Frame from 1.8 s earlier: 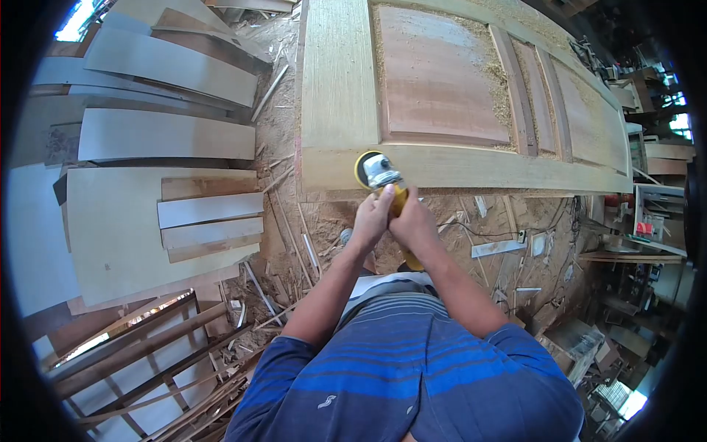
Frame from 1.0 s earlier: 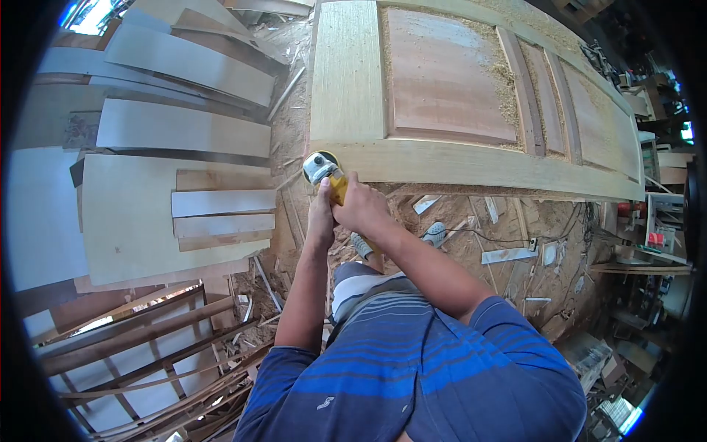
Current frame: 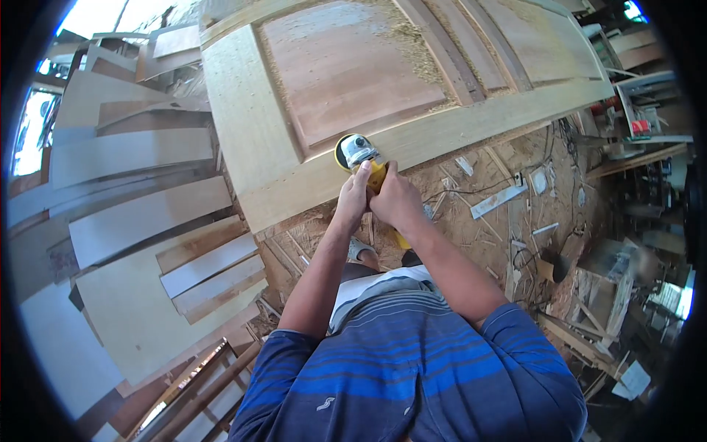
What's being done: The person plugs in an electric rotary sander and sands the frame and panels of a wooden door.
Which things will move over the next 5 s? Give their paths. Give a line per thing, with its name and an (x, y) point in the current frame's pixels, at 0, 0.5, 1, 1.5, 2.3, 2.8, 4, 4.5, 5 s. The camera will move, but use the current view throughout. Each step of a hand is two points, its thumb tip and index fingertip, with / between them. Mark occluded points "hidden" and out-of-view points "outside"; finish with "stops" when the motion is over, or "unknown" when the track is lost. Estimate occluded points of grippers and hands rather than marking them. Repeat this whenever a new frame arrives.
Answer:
yellow electric rotary sander: (374, 173) (442, 146) (493, 124) (508, 111) (401, 157) (297, 217) (498, 144) (533, 136) (456, 164)
left hand: (365, 163)/(377, 175) (438, 131)/(442, 148) (492, 111)/(489, 128) (508, 98)/(504, 115) (393, 145)/(401, 155) (282, 214)/(304, 206) (498, 131)/(491, 145) (490, 135)/(473, 116) (345, 196)/(319, 185)
right hand: (369, 190)/(392, 171) (437, 159)/(455, 149) (489, 131)/(502, 129) (506, 117)/(517, 114) (403, 173)/(416, 152) (307, 237)/(314, 209) (501, 152)/(509, 145) (530, 133)/(537, 131) (449, 172)/(463, 157)

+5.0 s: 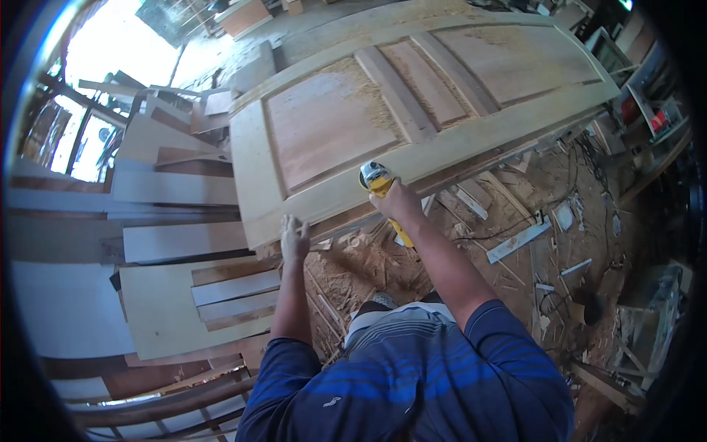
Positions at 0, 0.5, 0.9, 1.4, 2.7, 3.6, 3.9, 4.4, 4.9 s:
yellow electric rotary sander: (386, 191) (286, 237) (294, 240) (366, 215) (531, 140) (403, 167) (448, 152) (489, 133) (525, 125)
left hand: (307, 223)/(292, 215) (275, 234)/(296, 239) (284, 235)/(306, 242) (358, 204)/(372, 223) (471, 152)/(450, 137) (379, 188)/(352, 180) (411, 174)/(382, 161) (448, 155)/(420, 138) (452, 149)/(422, 133)
right hand: (374, 198)/(396, 185) (281, 243)/(298, 229) (293, 246)/(308, 233) (365, 216)/(381, 210) (525, 137)/(533, 141) (398, 178)/(415, 162) (441, 159)/(459, 148) (483, 135)/(498, 133) (518, 122)/(530, 125)

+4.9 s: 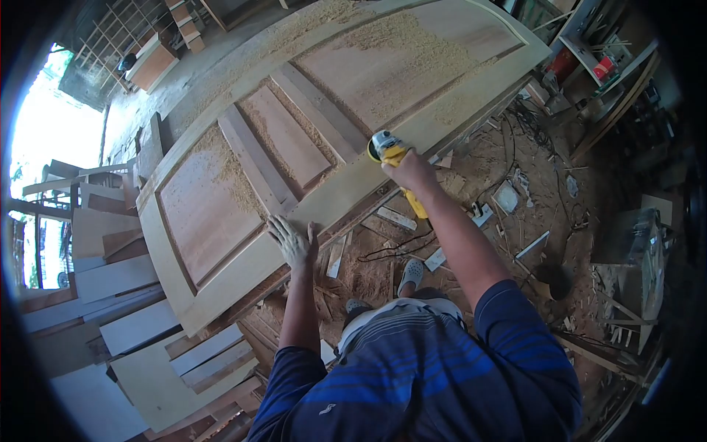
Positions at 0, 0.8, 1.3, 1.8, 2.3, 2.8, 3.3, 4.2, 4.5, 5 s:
yellow electric rotary sander: (398, 164) (340, 216) (399, 185) (478, 129) (485, 119) (401, 180) (398, 163) (508, 92) (512, 88) (442, 130)
left hand: (312, 223)/(275, 216) (296, 239)/(268, 226) (339, 203)/(303, 189) (364, 174)/(325, 160) (354, 172)/(325, 159) (337, 181)/(305, 177) (355, 201)/(326, 191) (451, 135)/(429, 123) (486, 124)/(478, 121) (438, 126)/(445, 138)
right hand: (385, 166)/(407, 159) (330, 224)/(353, 211) (389, 192)/(409, 183) (471, 130)/(483, 132) (475, 116)/(486, 123) (396, 194)/(411, 185) (396, 176)/(411, 159) (502, 91)/(510, 95) (506, 86)/(514, 93) (446, 129)/(450, 130)

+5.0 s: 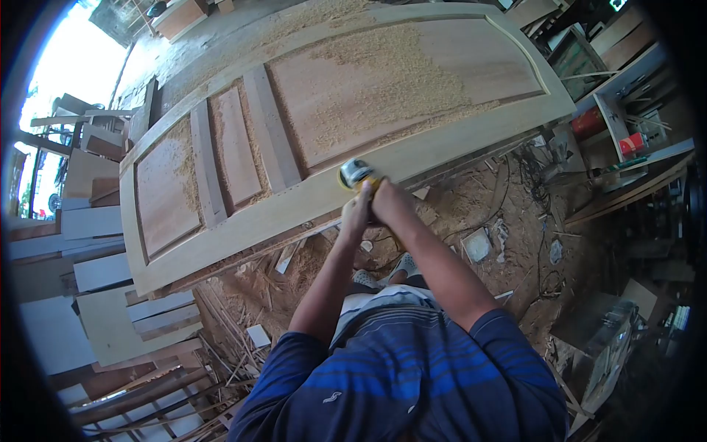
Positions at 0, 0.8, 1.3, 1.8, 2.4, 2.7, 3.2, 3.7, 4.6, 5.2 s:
yellow electric rotary sander: (371, 187) (398, 160) (476, 132) (482, 134) (374, 176) (429, 153) (516, 122) (549, 115) (567, 110) (547, 119)
left hand: (364, 184)/(377, 194) (392, 152)/(403, 171) (475, 123)/(475, 145) (482, 124)/(478, 145) (366, 174)/(379, 174) (423, 147)/(433, 158) (517, 114)/(517, 133) (548, 107)/(544, 125) (572, 100)/(563, 117) (551, 108)/(541, 127)
right hand: (373, 189)/(384, 188) (401, 162)/(411, 159) (482, 135)/(487, 132) (487, 137)/(492, 136) (384, 180)/(389, 171) (438, 158)/(443, 153) (520, 125)/(523, 126) (553, 117)/(556, 118) (566, 110)/(569, 114) (550, 120)/(550, 123)

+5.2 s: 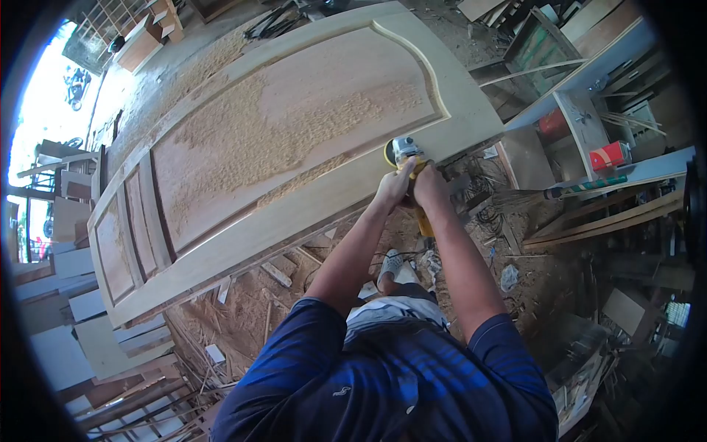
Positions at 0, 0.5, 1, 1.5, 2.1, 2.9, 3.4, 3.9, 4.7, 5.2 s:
yellow electric rotary sander: (413, 171) (280, 227) (270, 251) (363, 205) (408, 193) (253, 263) (340, 226) (432, 177) (499, 145) (478, 142)
left hand: (411, 157)/(408, 180) (270, 221)/(293, 231) (259, 250)/(282, 251) (359, 196)/(370, 209) (406, 180)/(404, 200) (243, 266)/(266, 256) (292, 228)/(283, 224) (345, 192)/(310, 170) stops
right hand: (416, 172)/(423, 174) (280, 229)/(294, 222) (273, 253)/(287, 246) (368, 207)/(379, 205) (408, 199)/(418, 197) (259, 268)/(268, 257) (330, 240)/(356, 224) (422, 181)/(444, 178) (492, 137)/(505, 147) (469, 135)/(485, 142)

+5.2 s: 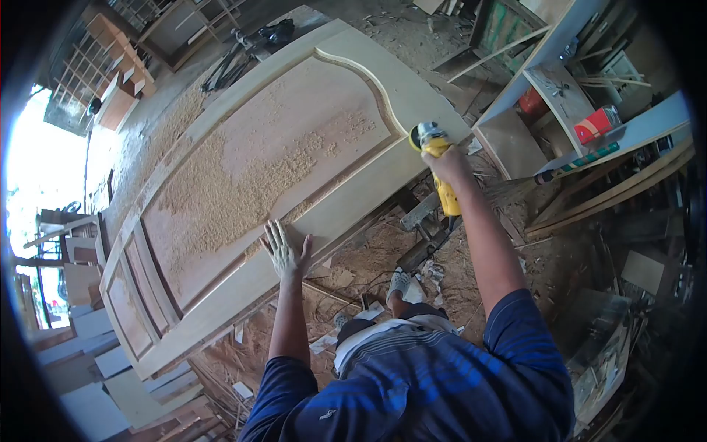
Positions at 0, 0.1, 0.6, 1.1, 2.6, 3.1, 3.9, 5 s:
yellow electric rotary sander: (439, 158) (428, 162) (387, 187) (266, 278) (162, 302) (149, 267) (167, 312) (139, 250)
left hand: (310, 238)/(275, 222) (309, 237)/(274, 222) (285, 268)/(253, 259) (231, 315)/(210, 307) (153, 308)/(167, 297) (140, 272)/(156, 265) (160, 319)/(173, 306) (173, 310)/(163, 315)
right hand: (426, 154)/(447, 155) (415, 162)/(438, 159) (370, 192)/(398, 182) (253, 286)/(276, 268) (162, 306)/(161, 291) (149, 273)/(150, 258) (167, 316)/(168, 303) (138, 258)/(140, 237)

